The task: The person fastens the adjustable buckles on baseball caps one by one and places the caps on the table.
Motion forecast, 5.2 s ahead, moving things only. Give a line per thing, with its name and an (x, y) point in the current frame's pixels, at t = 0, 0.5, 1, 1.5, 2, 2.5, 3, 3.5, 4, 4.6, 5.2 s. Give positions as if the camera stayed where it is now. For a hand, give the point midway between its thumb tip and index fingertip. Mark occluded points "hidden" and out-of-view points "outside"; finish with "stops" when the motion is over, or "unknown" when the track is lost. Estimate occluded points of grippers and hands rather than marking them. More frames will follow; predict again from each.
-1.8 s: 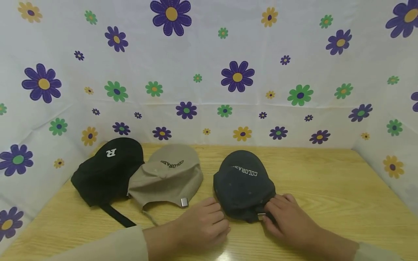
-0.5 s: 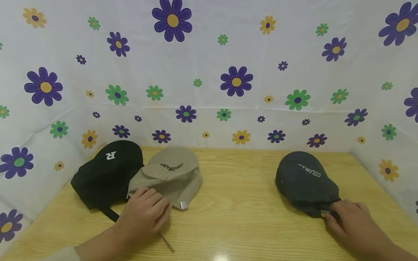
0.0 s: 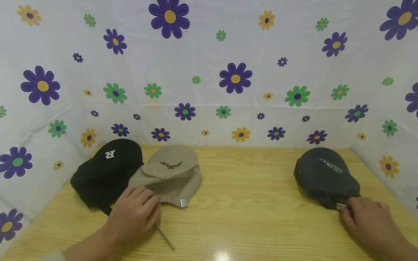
dark gray Colorado baseball cap: (326, 178) (340, 177) stops
beige Colorado baseball cap: (168, 177) (167, 177) (168, 177) (171, 178) (181, 178) (194, 182) (206, 184) (227, 188) (233, 188) stops
left hand: (156, 197) (145, 182) (147, 183) (152, 186) (164, 186) (178, 189) (191, 190) (211, 194) (217, 197) (209, 211) (220, 224)
right hand: (331, 207) (343, 202) (340, 199) (322, 203) (306, 204) (291, 206) (272, 205) (255, 208) (245, 214) (247, 216) (242, 213)

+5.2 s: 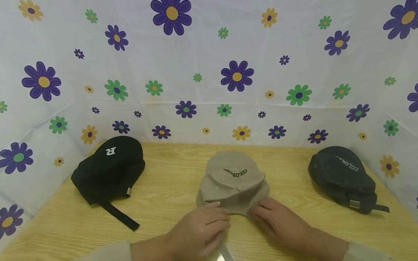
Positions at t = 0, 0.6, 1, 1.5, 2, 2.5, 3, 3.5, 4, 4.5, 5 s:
left hand: (220, 222) (223, 250) (223, 239) (219, 218) (215, 212) (218, 212) (221, 215) (220, 211) (222, 213) (220, 213) (219, 216)
right hand: (242, 211) (242, 209) (241, 207) (239, 207) (235, 209) (239, 208) (239, 208) (238, 208) (240, 209) (239, 211) (233, 215)

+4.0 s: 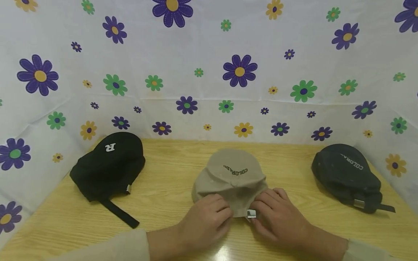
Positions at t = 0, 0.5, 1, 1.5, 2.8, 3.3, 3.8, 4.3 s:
right hand: (242, 207) (241, 209) (234, 213) stops

